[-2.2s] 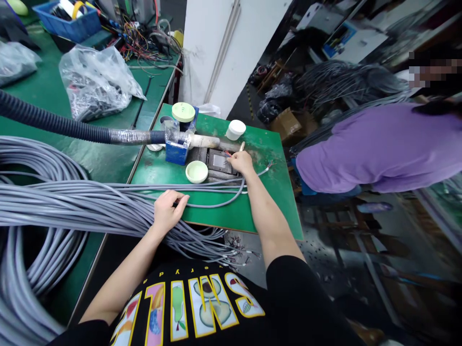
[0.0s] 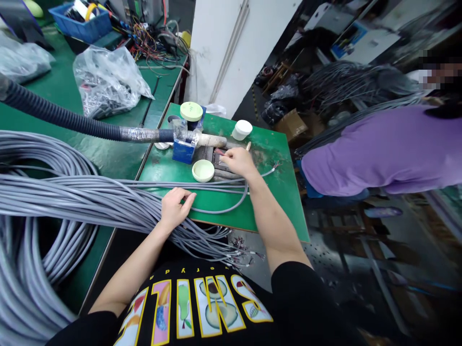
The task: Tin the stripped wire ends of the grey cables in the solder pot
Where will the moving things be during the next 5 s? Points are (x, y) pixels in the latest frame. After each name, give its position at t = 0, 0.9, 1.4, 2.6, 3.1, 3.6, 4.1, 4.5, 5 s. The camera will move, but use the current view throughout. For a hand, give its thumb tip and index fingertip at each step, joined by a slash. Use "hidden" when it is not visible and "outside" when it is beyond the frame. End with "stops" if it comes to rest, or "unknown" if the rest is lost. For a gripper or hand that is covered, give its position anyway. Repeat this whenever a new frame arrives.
grey cable with stripped wire ends: (232, 208) (233, 202) (242, 208) (233, 207) (241, 232) (233, 232) (224, 229) (225, 231) (219, 225)
left hand: (194, 194)/(192, 199) (194, 194)/(192, 199) (199, 193)/(196, 197) (225, 195)/(230, 195) (239, 217)/(241, 216) (232, 223)/(235, 221) (225, 230)/(230, 231) (226, 232)/(230, 234) (220, 225)/(224, 224)
right hand: (221, 158)/(222, 162) (234, 159)/(234, 162) (239, 158)/(242, 167) (230, 212)/(223, 212) (228, 202)/(230, 200) (233, 201)/(237, 209) (230, 214)/(223, 203) (221, 211)/(225, 216) (218, 209)/(221, 213)

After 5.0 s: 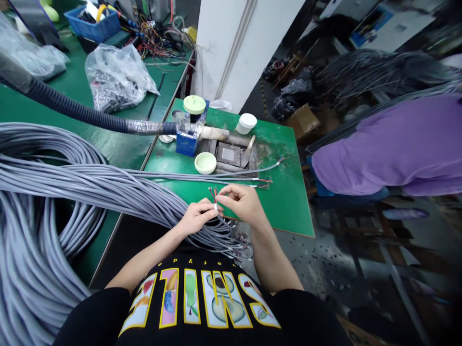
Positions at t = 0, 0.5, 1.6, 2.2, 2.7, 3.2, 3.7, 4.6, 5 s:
grey cable with stripped wire ends: (218, 211) (219, 213) (210, 207) (223, 219) (239, 200) (226, 195) (232, 191) (236, 177) (249, 195)
left hand: (219, 211)/(223, 212) (222, 214)/(226, 214) (205, 195)/(208, 192) (209, 188)/(215, 187) (197, 190)/(199, 188) (194, 190)/(197, 188) (193, 190)/(196, 187) (194, 190)/(197, 187) (196, 187)/(198, 186)
right hand: (217, 195)/(220, 199) (219, 192)/(222, 195) (213, 214)/(204, 210) (214, 210)/(209, 204) (226, 152)/(222, 148) (207, 150)/(205, 150) (215, 146)/(213, 145) (239, 142)/(237, 142) (244, 155)/(242, 147)

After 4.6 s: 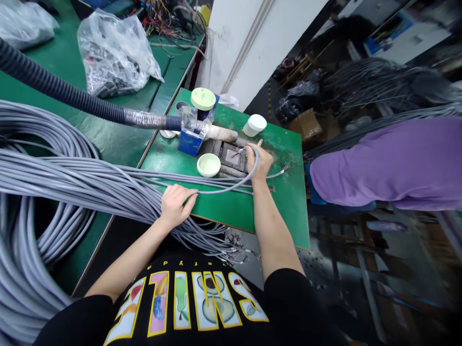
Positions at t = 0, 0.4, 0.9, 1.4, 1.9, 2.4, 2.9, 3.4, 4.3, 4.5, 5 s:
grey cable with stripped wire ends: (239, 184) (256, 209) (238, 243) (239, 242) (239, 244) (235, 259) hidden hidden hidden hidden hidden
grey cable with stripped wire ends: (238, 190) (238, 190) (238, 190) (238, 190) (238, 190) (243, 193) (248, 213) (247, 236) (242, 242) (239, 242) (238, 242)
left hand: (195, 195)/(198, 193) (198, 195)/(200, 193) (236, 222)/(231, 229) (239, 231)/(236, 235) (243, 234)/(234, 235) (229, 203)/(233, 196) (237, 215)/(233, 212) (240, 234)/(232, 232) (252, 210)/(240, 209) stops
right hand: (248, 146)/(245, 146) (255, 165)/(254, 155) (240, 240)/(236, 232) (234, 241)/(229, 237) (235, 242)/(229, 240) (254, 260)/(259, 276) (266, 224)/(251, 218) (258, 222)/(240, 222) (249, 225)/(234, 231) (247, 225)/(235, 233) (245, 224)/(233, 232)

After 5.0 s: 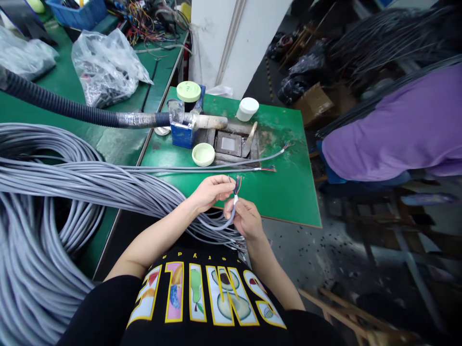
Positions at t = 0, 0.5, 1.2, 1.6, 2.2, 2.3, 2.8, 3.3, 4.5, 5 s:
grey cable with stripped wire ends: (231, 218) (232, 217) (232, 216) (223, 214) (220, 183) (219, 182) (230, 172) (230, 167) (232, 187) (231, 211)
left hand: (239, 186)/(230, 188) (238, 184)/(230, 188) (231, 188)/(224, 191) (209, 179)/(207, 184) (194, 185)/(195, 188) (194, 185)/(195, 188) (194, 185)/(195, 188) (194, 185)/(195, 188) (195, 186)/(195, 187) (226, 185)/(226, 183)
right hand: (236, 201)/(228, 212) (236, 199)/(228, 205) (232, 190)/(227, 192) (222, 186)/(223, 194) (205, 150)/(208, 154) (205, 151)/(207, 154) (227, 139)/(230, 143) (237, 143)/(238, 147) (236, 155)/(240, 166) (228, 183)/(228, 192)

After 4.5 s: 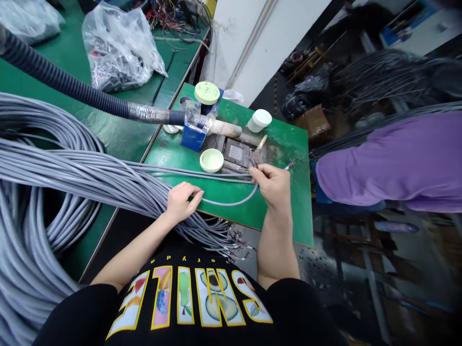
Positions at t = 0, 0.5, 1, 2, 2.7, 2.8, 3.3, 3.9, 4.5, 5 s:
grey cable with stripped wire ends: (243, 201) (241, 227) (242, 223) (251, 221) (245, 221) (242, 220) (234, 228) (229, 226) (239, 214) (236, 210)
left hand: (201, 193)/(201, 194) (238, 200)/(236, 197) (237, 206)/(240, 207) (259, 221)/(251, 230) (253, 220)/(246, 231) (251, 221)/(244, 231) (243, 213)/(240, 221) (236, 200)/(236, 204) (245, 218)/(240, 216) (246, 214)/(237, 215)
right hand: (250, 168)/(252, 180) (242, 198)/(239, 207) (233, 219)/(229, 224) (272, 201)/(267, 207) (269, 198)/(266, 214) (293, 195)/(285, 209) (247, 199)/(244, 204) (245, 206)/(241, 203) (243, 193)/(243, 203) (249, 199)/(246, 201)

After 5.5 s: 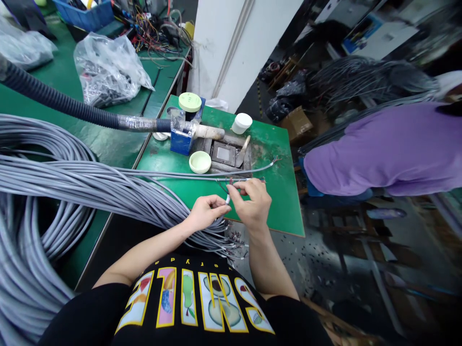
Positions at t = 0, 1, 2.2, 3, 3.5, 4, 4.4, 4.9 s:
grey cable with stripped wire ends: (227, 204) (211, 179) (202, 177) (201, 147) (203, 144) (202, 146) (224, 179) (228, 234)
left hand: (234, 208)/(225, 211) (212, 218)/(215, 216) (210, 208)/(210, 206) (210, 208)/(210, 206) (210, 207)/(211, 205) (211, 208)/(211, 206) (211, 218)/(217, 220) (234, 211)/(227, 225)
right hand: (230, 184)/(232, 191) (221, 155)/(214, 150) (208, 151)/(201, 150) (233, 136)/(232, 136) (233, 136)/(232, 137) (231, 137)/(231, 139) (248, 165)/(241, 160) (228, 237)/(226, 238)

